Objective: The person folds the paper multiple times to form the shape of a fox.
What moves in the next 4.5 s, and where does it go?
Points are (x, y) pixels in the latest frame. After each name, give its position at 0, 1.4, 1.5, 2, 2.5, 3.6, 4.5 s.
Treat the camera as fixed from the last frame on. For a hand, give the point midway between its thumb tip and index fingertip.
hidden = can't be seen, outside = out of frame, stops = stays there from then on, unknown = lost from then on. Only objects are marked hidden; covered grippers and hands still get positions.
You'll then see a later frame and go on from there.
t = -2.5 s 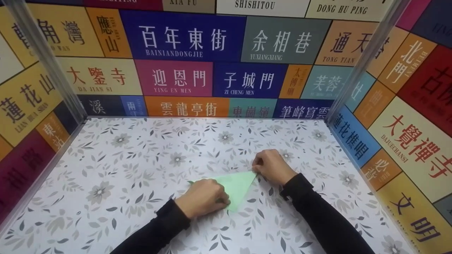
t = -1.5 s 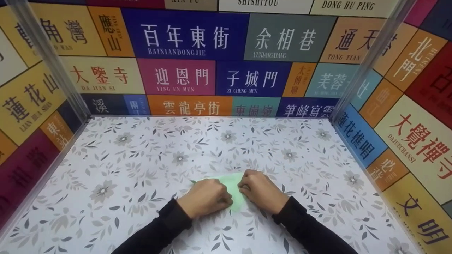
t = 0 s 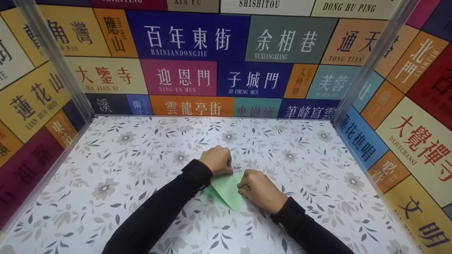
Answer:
left hand: (233, 168) (225, 171) (225, 171) (216, 172) (214, 172) (199, 174) (193, 174)

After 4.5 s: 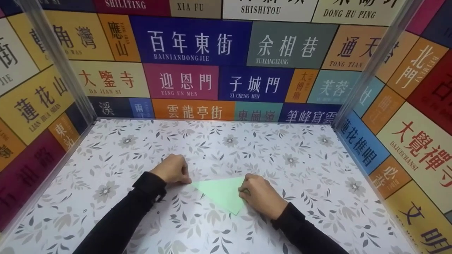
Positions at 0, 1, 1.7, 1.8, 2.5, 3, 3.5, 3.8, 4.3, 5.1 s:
light green folded paper: (227, 192) (228, 192) (228, 192) (228, 193) (229, 192) (229, 193) (229, 192) (228, 192) (231, 187) (229, 173)
left hand: (193, 178) (193, 176) (212, 176) (214, 178) (224, 180) (223, 182) (221, 178) (222, 175) (225, 171) (225, 162)
right hand: (243, 188) (243, 189) (243, 189) (243, 189) (244, 189) (243, 189) (244, 189) (244, 185) (245, 168) (241, 164)

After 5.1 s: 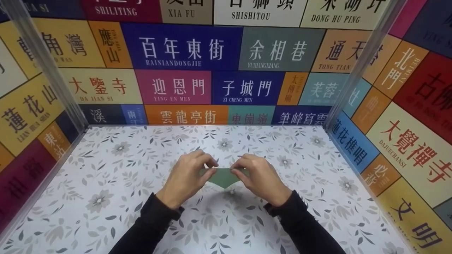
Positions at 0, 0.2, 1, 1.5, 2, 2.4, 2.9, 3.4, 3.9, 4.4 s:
light green folded paper: (225, 176) (225, 176) (225, 181) (228, 183) (225, 182) (221, 176) (218, 176) (213, 169) (209, 166) (204, 162)
left hand: (221, 166) (224, 166) (227, 169) (229, 170) (227, 169) (221, 164) (218, 163) (210, 158) (205, 156) (200, 153)
right hand: (236, 168) (237, 167) (234, 168) (233, 168) (232, 168) (238, 163) (240, 162) (250, 156) (254, 153) (257, 150)

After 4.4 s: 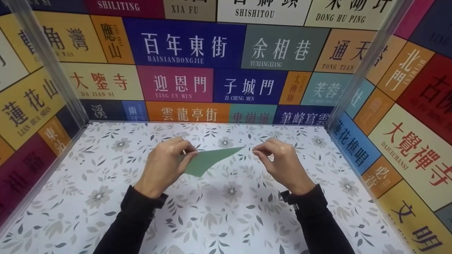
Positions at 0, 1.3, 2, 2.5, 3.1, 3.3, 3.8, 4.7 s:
light green folded paper: (204, 160) (224, 178) (225, 178) (227, 179) (226, 181) (226, 182) (227, 181) (236, 169)
left hand: (201, 151) (224, 168) (226, 167) (229, 169) (228, 169) (229, 169) (227, 168) (214, 160)
right hand: (259, 149) (236, 165) (234, 168) (232, 169) (232, 171) (233, 171) (237, 169) (252, 159)

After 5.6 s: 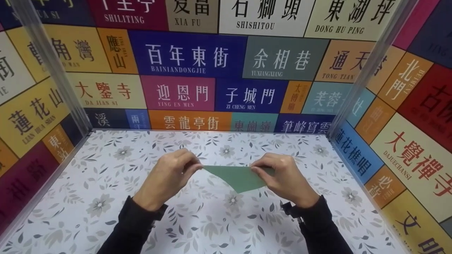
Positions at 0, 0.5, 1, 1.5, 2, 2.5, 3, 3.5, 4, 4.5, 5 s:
light green folded paper: (239, 176) (239, 176) (235, 179) (232, 185) (229, 189) (225, 188) (226, 192) (227, 196) (227, 199) stops
left hand: (206, 164) (206, 164) (216, 168) (223, 173) (219, 172) (215, 171) (213, 175) (209, 180) (206, 182) (205, 181) (222, 193)
right hand: (256, 166) (255, 166) (250, 169) (245, 173) (242, 172) (246, 170) (248, 172) (248, 177) stops

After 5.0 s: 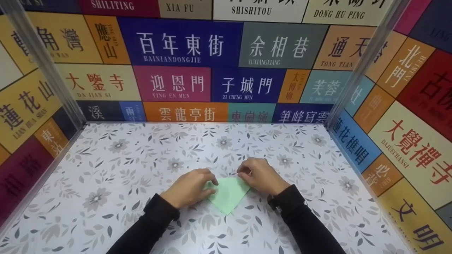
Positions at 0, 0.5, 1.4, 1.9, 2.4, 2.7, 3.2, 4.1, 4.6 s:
right hand: (243, 171) (240, 175) (232, 187) (228, 199) (227, 204) (228, 204) (229, 203) stops

